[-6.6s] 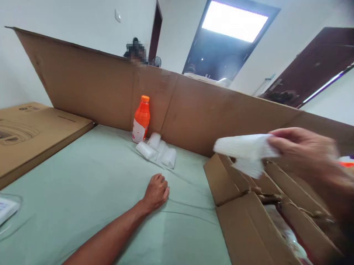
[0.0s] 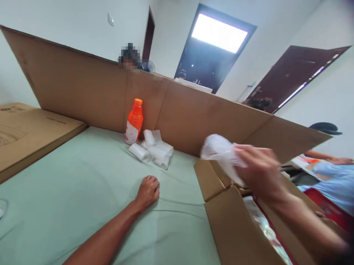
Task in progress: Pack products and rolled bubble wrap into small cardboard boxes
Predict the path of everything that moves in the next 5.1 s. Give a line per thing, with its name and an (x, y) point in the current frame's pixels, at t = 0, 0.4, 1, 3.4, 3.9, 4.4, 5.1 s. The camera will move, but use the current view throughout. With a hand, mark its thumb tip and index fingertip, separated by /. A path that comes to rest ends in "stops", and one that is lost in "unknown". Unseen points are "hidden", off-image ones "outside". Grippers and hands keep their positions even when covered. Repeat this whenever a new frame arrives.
small cardboard box with white and blue snack packets: (246, 225) (246, 225) (274, 260) (102, 172) (101, 170) (101, 167) (101, 167)
bubble wrap sheet: (222, 155) (148, 144) (152, 152) (153, 145) (167, 175) (156, 216) (153, 227)
left hand: (156, 188)/(160, 188) (158, 188)/(160, 186) (157, 190)/(159, 190) (88, 189)/(79, 183) (80, 188)/(68, 179) (129, 261)/(142, 230) (145, 246)/(146, 217)
right hand: (205, 149)/(204, 149) (149, 146)/(143, 142) (253, 203)/(248, 199) (146, 143)/(139, 137) (175, 186)/(174, 185) (169, 251)/(165, 246) outside/(158, 264)

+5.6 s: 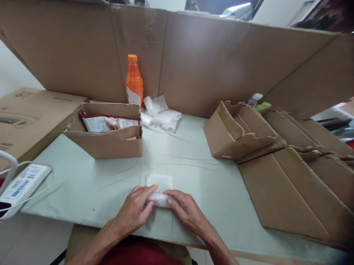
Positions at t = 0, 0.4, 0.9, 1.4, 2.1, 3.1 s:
bubble wrap sheet: (159, 191) (158, 189) (154, 190) (145, 189) (67, 109) (93, 121)
left hand: (150, 200)/(158, 187) (149, 189)/(153, 178) (149, 195)/(150, 171) (145, 187)/(144, 169) (129, 163)/(134, 156) (132, 166)/(138, 161)
right hand: (168, 199)/(161, 194) (169, 192)/(167, 182) (166, 193)/(164, 187) (168, 196)/(168, 182) (157, 141)/(158, 133) (118, 129)/(119, 127)

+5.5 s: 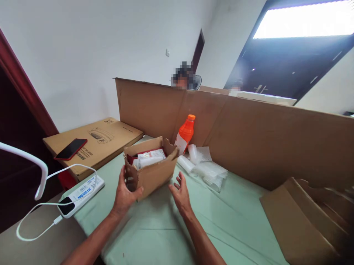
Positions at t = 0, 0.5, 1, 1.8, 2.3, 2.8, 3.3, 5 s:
small cardboard box with white and blue snack packets: (150, 168) (123, 127) (131, 125) stops
small cardboard box with red snack packets: (301, 225) (301, 225) (301, 225) (301, 225) (322, 235) outside (222, 239) (179, 195)
bubble wrap sheet: (203, 155) (203, 155) (203, 155) (203, 155) (203, 155) (203, 155) (203, 155) (240, 191)
left hand: (141, 184)/(125, 164) (124, 137)/(108, 127) (130, 135)/(116, 125) (154, 209)/(156, 198) outside outside/(186, 233) (187, 251)/(178, 218) (160, 199)/(151, 186)
right hand: (170, 185)/(177, 172) (162, 193)/(162, 179) (162, 192)/(162, 180) (157, 229)/(159, 215) (337, 245)/(339, 240) outside outside (254, 220)/(251, 211)

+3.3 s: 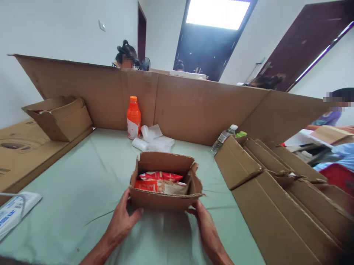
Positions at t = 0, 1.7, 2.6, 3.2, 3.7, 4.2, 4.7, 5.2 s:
small cardboard box with red snack packets: (164, 184) (135, 169) (136, 164) (143, 149) stops
bubble wrap sheet: (154, 132) (176, 147) (172, 161) (172, 161) (174, 176) (167, 202) (168, 198) (166, 205)
left hand: (141, 205)/(135, 186) (117, 179)/(108, 173) (115, 178)/(111, 174) (120, 179)/(114, 172) (128, 204)/(129, 188) (149, 223)/(154, 204) (152, 221)/(155, 199) (152, 219)/(157, 204)
right hand: (198, 200)/(185, 194) (183, 163)/(182, 158) (158, 188)/(161, 168) (182, 174)/(179, 170) (178, 190)/(176, 191) (175, 222)/(174, 221) (168, 241)/(161, 231) (173, 240)/(169, 228)

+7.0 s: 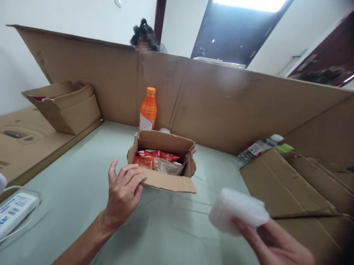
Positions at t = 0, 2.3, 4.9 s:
small cardboard box with red snack packets: (161, 162) (164, 179) (66, 129)
small cardboard box with long flaps: (315, 239) hidden outside
left hand: (139, 177)/(147, 177) (139, 219)/(120, 174) unknown

